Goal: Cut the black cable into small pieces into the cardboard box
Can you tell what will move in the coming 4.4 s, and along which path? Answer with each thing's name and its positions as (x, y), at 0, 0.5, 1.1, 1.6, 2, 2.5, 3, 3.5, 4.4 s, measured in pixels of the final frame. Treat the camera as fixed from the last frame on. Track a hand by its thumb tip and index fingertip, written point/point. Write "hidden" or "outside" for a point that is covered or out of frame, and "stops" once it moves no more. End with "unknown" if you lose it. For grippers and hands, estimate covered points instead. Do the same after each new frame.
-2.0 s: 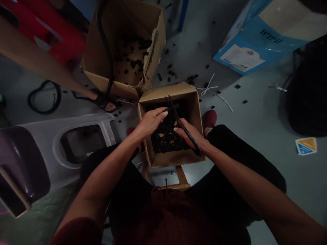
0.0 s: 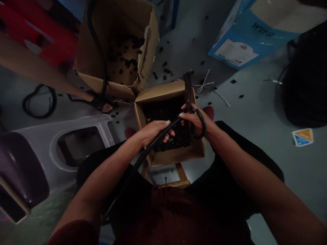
large black scissors: (192, 107) (192, 105) (183, 124) (183, 126) (183, 126) (183, 127) (180, 130) (180, 132) (181, 137)
black cable: (156, 141) (144, 147) (139, 137) (139, 139) (139, 140) (144, 144) (143, 147) (139, 154) (140, 154)
left hand: (172, 122)/(176, 127) (169, 123)/(171, 125) (162, 115)/(163, 119) (163, 117)/(166, 120) (164, 120)/(167, 120) (165, 119)/(167, 122) (167, 120)/(168, 124) (166, 124)/(165, 127) (167, 128)/(162, 134)
right hand: (179, 115)/(182, 109) (181, 111)/(185, 107) (175, 130)/(177, 125) (175, 132)/(177, 126) (175, 132)/(177, 127) (177, 132)/(178, 131) (177, 134)/(176, 131) (175, 135)/(175, 132) (177, 139)/(178, 139)

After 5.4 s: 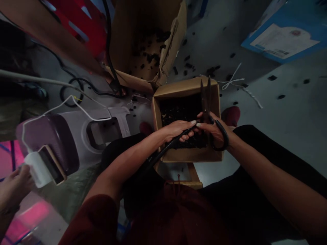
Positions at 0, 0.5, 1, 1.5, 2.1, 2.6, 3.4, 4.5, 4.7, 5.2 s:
large black scissors: (208, 116) (211, 112) (213, 109) (207, 113) (205, 116) (202, 121) (204, 121) (203, 125) (202, 127) (198, 143)
black cable: (165, 150) (168, 145) (192, 121) (192, 123) (183, 101) (158, 138) (160, 140) (157, 141) (158, 142) (158, 155)
left hand: (196, 122)/(198, 132) (196, 127)/(197, 128) (189, 126)/(191, 121) (189, 126)/(190, 124) (181, 104)/(183, 105) (177, 104)/(178, 102) (184, 116)/(186, 113) (186, 114)/(187, 111) (185, 117)/(186, 119) (190, 131)/(184, 135)

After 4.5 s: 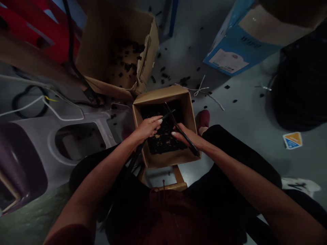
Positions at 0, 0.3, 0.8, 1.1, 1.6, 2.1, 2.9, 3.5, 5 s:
large black scissors: (179, 129) (179, 131) (177, 146) (180, 170) (187, 193) (189, 195) (189, 191) (188, 188) (176, 199)
black cable: (138, 150) (139, 150) (139, 164) (144, 185) (177, 176) (182, 195) (152, 209) (170, 192) (162, 190)
left hand: (163, 121)/(165, 118) (162, 123)/(164, 125) (168, 136)/(163, 141) (174, 162)/(166, 165) (172, 182)/(174, 177) (184, 199)/(180, 194) (171, 205)/(175, 187) (167, 200)/(170, 190) (160, 200)/(162, 183)
right hand: (172, 134)/(174, 130) (173, 135)/(175, 134) (177, 152)/(174, 147) (180, 176)/(177, 169) (181, 200)/(181, 186) (184, 203)/(184, 190) unknown

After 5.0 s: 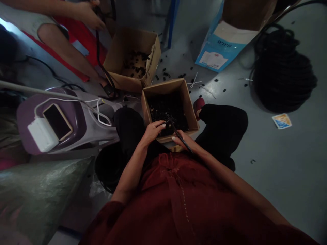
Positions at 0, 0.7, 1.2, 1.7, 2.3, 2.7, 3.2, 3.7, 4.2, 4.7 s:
large black scissors: (177, 133) (177, 133) (180, 136) (181, 136) (180, 135) (179, 133) (179, 120) (180, 117) (180, 129) (181, 136)
black cable: (167, 122) (167, 122) (165, 124) (167, 125) (167, 126) (165, 123) (159, 142) (159, 144) (162, 123) (164, 124)
left hand: (165, 125)/(166, 122) (166, 125)/(167, 123) (166, 124)/(169, 128) (168, 129)/(168, 132) (167, 128)/(166, 134) (166, 124)/(168, 128) (170, 128)/(173, 130) (169, 131)/(171, 134) (164, 126)/(166, 124) (166, 126)/(168, 126)
right hand: (172, 139)/(174, 134) (174, 136)/(174, 136) (174, 137)/(174, 132) (177, 139)/(178, 137) (176, 139)/(179, 139) (175, 136)/(178, 138) (172, 126)/(174, 121) (172, 125)/(174, 119) (175, 133)/(177, 132) (177, 142)/(178, 138)

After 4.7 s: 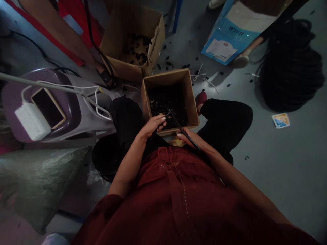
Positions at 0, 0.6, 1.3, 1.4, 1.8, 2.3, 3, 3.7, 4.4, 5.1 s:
large black scissors: (182, 130) (181, 129) (180, 129) (181, 129) (180, 129) (180, 128) (183, 123) (183, 112) (186, 109) (184, 128)
black cable: (166, 116) (169, 119) (170, 119) (170, 119) (169, 119) (170, 120) (170, 121) (160, 137) (171, 118) (164, 110)
left hand: (167, 119)/(169, 119) (170, 122)/(170, 125) (170, 120)/(171, 124) (170, 121)/(171, 124) (170, 120)/(170, 124) (171, 122)/(171, 126) (170, 120)/(173, 123) (169, 122)/(171, 127) (172, 124)/(173, 116) (165, 111)/(165, 113)
right hand: (177, 136)/(178, 132) (175, 136)/(177, 130) (178, 134)/(178, 132) (178, 134)/(178, 132) (178, 134)/(178, 133) (176, 133)/(177, 130) (178, 128)/(179, 127) (175, 118)/(177, 113) (179, 111)/(181, 108) (179, 133)/(180, 129)

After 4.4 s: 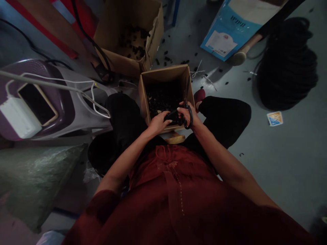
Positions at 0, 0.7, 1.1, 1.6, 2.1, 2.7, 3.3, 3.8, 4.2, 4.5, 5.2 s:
large black scissors: (185, 106) (183, 126) (181, 125) (179, 122) (179, 122) (179, 122) (182, 117) (181, 109) (183, 109) (187, 121) (182, 125)
black cable: (170, 116) (163, 107) (154, 123) (154, 126) (169, 111) (169, 113) (157, 129) (159, 131) (157, 129) (158, 125) (164, 107)
left hand: (171, 121)/(172, 114) (163, 108)/(164, 110) (165, 109)/(166, 111) (168, 111)/(169, 114) (169, 114)/(169, 115) (169, 115)/(169, 116) (170, 119)/(173, 117) (172, 123)/(173, 116) (169, 117)/(171, 120) (168, 114)/(170, 118) (163, 112)/(165, 115)
right hand: (178, 109)/(181, 105) (178, 131)/(179, 127) (175, 129)/(177, 123) (173, 126)/(174, 122) (175, 125)/(176, 125) (175, 126)/(177, 127) (178, 117)/(178, 120) (174, 113)/(176, 109) (176, 112)/(179, 110) (182, 120)/(182, 120) (178, 132)/(179, 126)

